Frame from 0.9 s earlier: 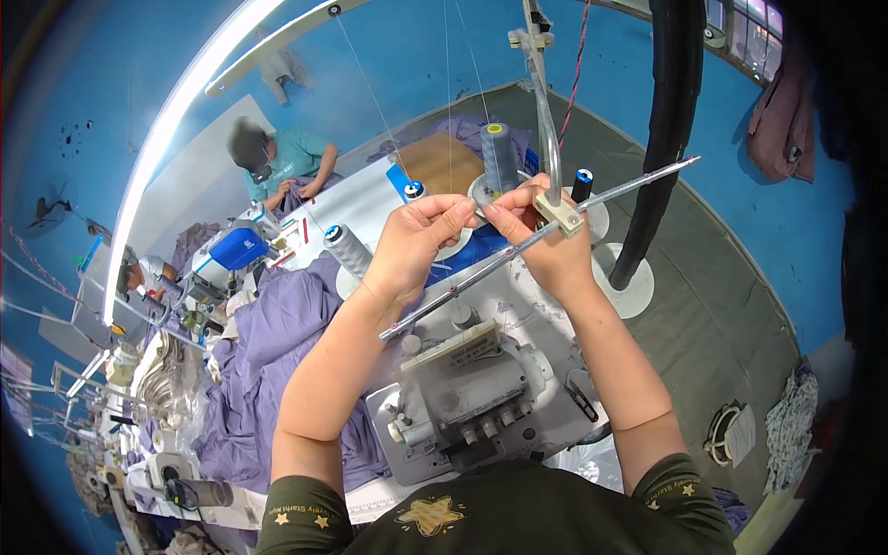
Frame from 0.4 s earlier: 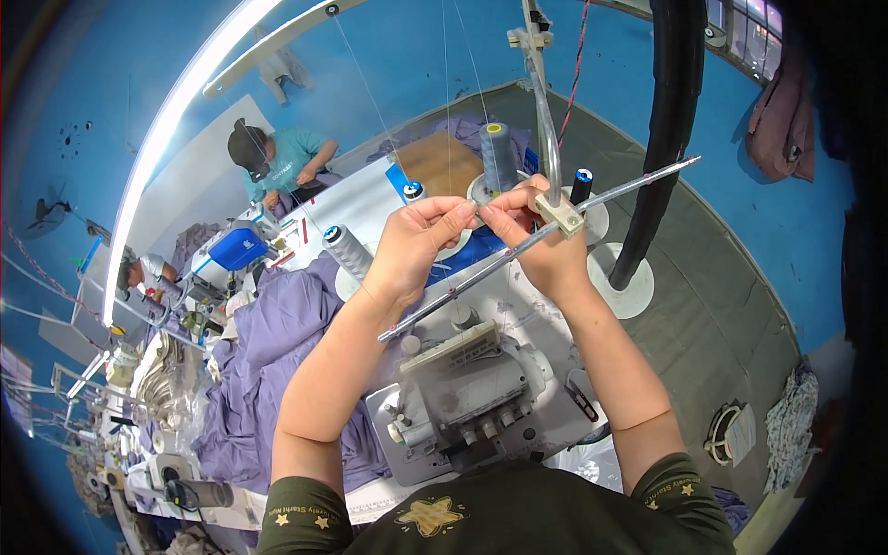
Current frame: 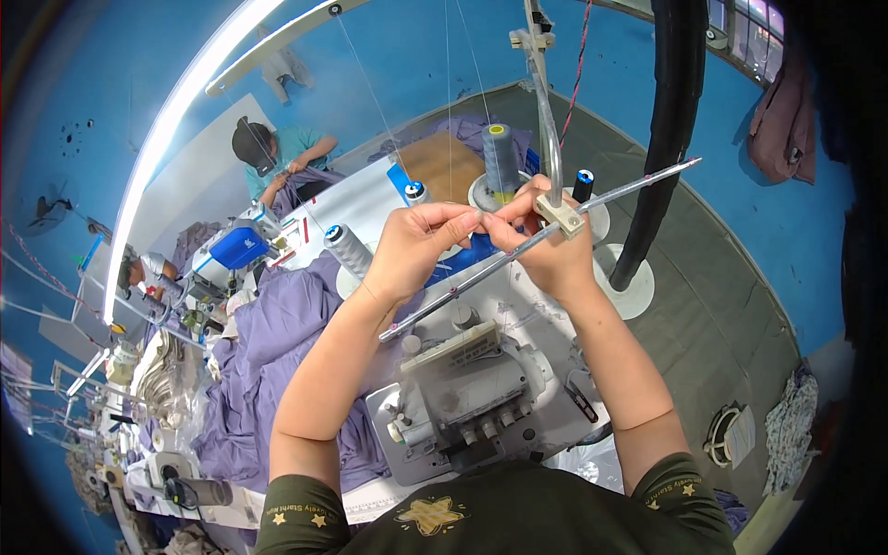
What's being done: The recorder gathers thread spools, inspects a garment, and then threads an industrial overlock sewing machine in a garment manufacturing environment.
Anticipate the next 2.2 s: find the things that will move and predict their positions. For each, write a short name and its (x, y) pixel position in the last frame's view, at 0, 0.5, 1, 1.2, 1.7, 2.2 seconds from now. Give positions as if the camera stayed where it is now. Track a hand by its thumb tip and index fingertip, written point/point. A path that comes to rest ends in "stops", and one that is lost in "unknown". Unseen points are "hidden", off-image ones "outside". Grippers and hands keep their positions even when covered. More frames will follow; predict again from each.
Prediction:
thin grey sewing thread: (481, 215) (480, 215) (503, 222) (503, 220) hidden hidden
left hand: (472, 219)/(480, 220) (471, 223)/(478, 218) (474, 227)/(479, 221) (475, 225)/(474, 216) (373, 352)/(356, 316) (390, 464)/(391, 448)
right hand: (489, 222)/(500, 222) (498, 215)/(504, 212) (566, 209)/(560, 198) (577, 211)/(568, 202) (568, 390)/(573, 377) (480, 530)/(481, 525)

